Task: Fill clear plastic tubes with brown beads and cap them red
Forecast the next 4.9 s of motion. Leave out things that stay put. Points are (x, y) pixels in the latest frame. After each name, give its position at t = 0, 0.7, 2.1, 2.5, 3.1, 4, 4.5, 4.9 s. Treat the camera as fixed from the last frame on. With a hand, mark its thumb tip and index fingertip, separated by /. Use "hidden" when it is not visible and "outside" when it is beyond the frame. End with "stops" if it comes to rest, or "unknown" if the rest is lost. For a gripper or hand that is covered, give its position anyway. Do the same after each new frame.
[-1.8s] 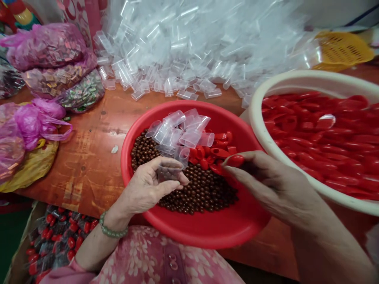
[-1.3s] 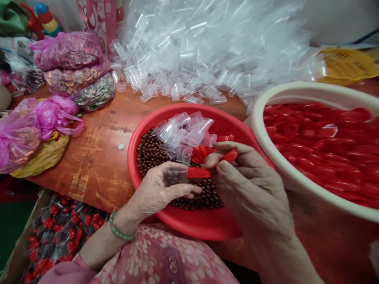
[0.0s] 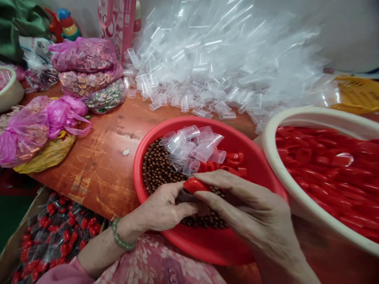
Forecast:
clear plastic tube: (187, 196) (184, 195) (188, 208) (141, 226) hidden hidden hidden hidden
red plastic cap: (195, 186) (188, 185) (187, 193) (144, 214) hidden hidden hidden hidden
clear plastic tube: hidden hidden hidden hidden hidden (181, 187) (176, 182) (172, 178)
left hand: (219, 213)/(215, 208) (210, 198)/(197, 211) (182, 178)/(188, 193) (138, 201)/(152, 223) unknown
right hand: (198, 191)/(193, 183) (179, 215)/(184, 177) (182, 208)/(186, 182) (185, 211)/(173, 185) (169, 141)/(161, 143) (180, 192)/(176, 181) (187, 195)/(180, 196) (157, 176)/(152, 172)

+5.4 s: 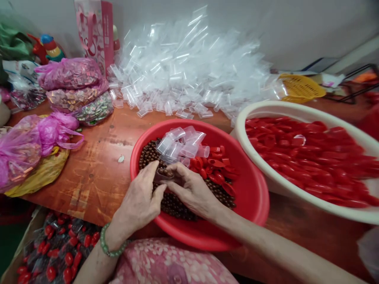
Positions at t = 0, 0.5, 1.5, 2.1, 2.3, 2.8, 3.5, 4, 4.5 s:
clear plastic tube: (164, 175) (173, 189) (171, 186) (178, 187) (179, 189) (179, 187) (169, 185) (185, 194) (184, 193)
red plastic cap: hidden hidden hidden hidden hidden (223, 166) (198, 196) (206, 197) (208, 199)
left hand: (159, 181)/(160, 160) (180, 195)/(187, 185) (180, 196)/(184, 189) (187, 194)/(192, 188) (186, 193)/(192, 187) (194, 191)/(191, 186) (193, 188)/(184, 183) (212, 208)/(198, 195) (219, 209)/(196, 200)
right hand: (163, 179)/(163, 177) (183, 192)/(177, 182) (197, 190)/(191, 183) (224, 171)/(213, 170) (220, 171)/(211, 174) (222, 164)/(218, 167) (200, 201)/(189, 191) (207, 200)/(196, 189) (209, 203)/(205, 203)

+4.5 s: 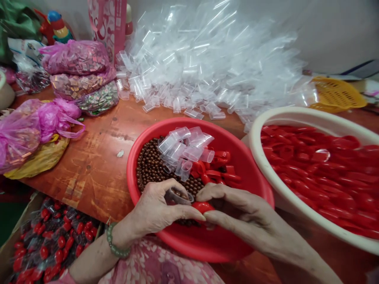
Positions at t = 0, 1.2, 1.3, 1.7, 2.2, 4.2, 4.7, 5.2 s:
clear plastic tube: (178, 197) (176, 196) (175, 197) (170, 190) (168, 187) hidden hidden hidden
red plastic cap: (203, 207) (180, 188) (180, 188) (174, 180) (170, 177) (53, 224) hidden hidden
clear plastic tube: hidden hidden hidden hidden hidden hidden (191, 158) (186, 202)
left hand: (212, 220)/(189, 206) (200, 210)/(194, 203) (200, 210)/(192, 203) (190, 193)/(188, 197) (188, 187)/(185, 195) (53, 220)/(59, 231) (61, 214)/(57, 207) (150, 182)/(158, 175)
right hand: (202, 212)/(198, 211) (182, 193)/(186, 193) (184, 194)/(187, 193) (170, 202)/(178, 176) (169, 196)/(169, 175) (190, 159)/(181, 150) (186, 168)/(181, 154) (192, 205)/(186, 202)

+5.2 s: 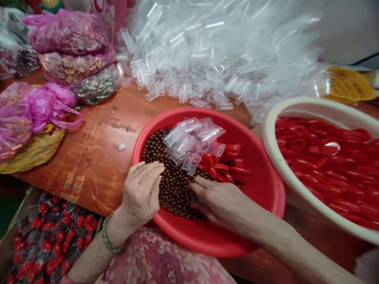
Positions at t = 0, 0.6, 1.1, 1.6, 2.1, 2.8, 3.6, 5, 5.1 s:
clear plastic tube: (192, 195) (164, 185) (181, 197) (191, 196) (186, 186) (177, 185) (183, 187) stops
red plastic cap: hidden hidden hidden hidden hidden hidden (240, 167) (224, 186) (220, 185)
left hand: (158, 176)/(167, 169) (157, 177)/(165, 162) (174, 203)/(177, 165) (188, 205)/(195, 167) (189, 196)/(194, 168) (182, 194)/(187, 178) (200, 197)/(198, 195) (209, 188)/(203, 183) (210, 190)/(205, 188)
right hand: (198, 198)/(192, 196) (161, 191)/(149, 182) (182, 214)/(171, 197) (195, 221)/(175, 195) (191, 203)/(176, 180) (199, 203)/(198, 199) (235, 170)/(233, 170) (228, 189)/(236, 182) (223, 189)/(232, 181)

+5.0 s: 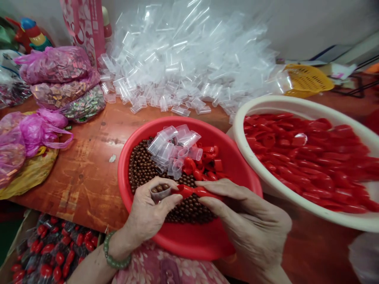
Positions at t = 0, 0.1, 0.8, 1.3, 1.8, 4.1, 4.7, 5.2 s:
clear plastic tube: (160, 192) (162, 193) (169, 201) (168, 207) (165, 203) hidden hidden hidden
red plastic cap: (193, 192) (188, 191) (186, 189) (170, 200) (166, 192) (44, 272) hidden hidden
left hand: (182, 194)/(179, 190) (183, 196)/(180, 195) (190, 207)/(186, 209) (198, 219)/(185, 225) (183, 209)/(177, 226) (51, 269)/(43, 278) (100, 215)/(102, 205) (132, 200)/(140, 180)
right hand: (197, 193)/(200, 187) (192, 194)/(196, 187) (193, 194)/(186, 185) (179, 203)/(166, 198) (160, 222)/(163, 179) (175, 176)/(173, 167) (177, 199)/(168, 202) (148, 196)/(136, 185)

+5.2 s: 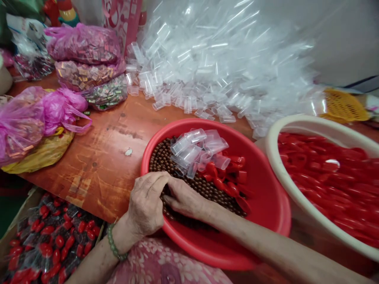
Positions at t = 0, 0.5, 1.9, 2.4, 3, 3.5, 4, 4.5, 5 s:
clear plastic tube: hidden (186, 195) (195, 199) (185, 186) (194, 197) (198, 197) (199, 204) (191, 198) (189, 196)
red plastic cap: hidden hidden hidden hidden hidden (224, 195) (230, 215) (212, 204) (210, 199)
left hand: (157, 195)/(172, 176) (167, 205)/(172, 170) (204, 212)/(216, 190) (194, 191)/(198, 185) (205, 201)/(207, 200) (205, 201)/(215, 198) (215, 211)/(217, 207) (207, 206)/(206, 201) (206, 202)/(207, 197)
right hand: (165, 194)/(153, 181) (187, 200)/(186, 177) (203, 209)/(201, 206) (205, 212)/(199, 196) (220, 179)/(218, 178) (233, 203)/(225, 196) (234, 227)/(227, 212) (209, 214)/(206, 195) (210, 208)/(213, 197)

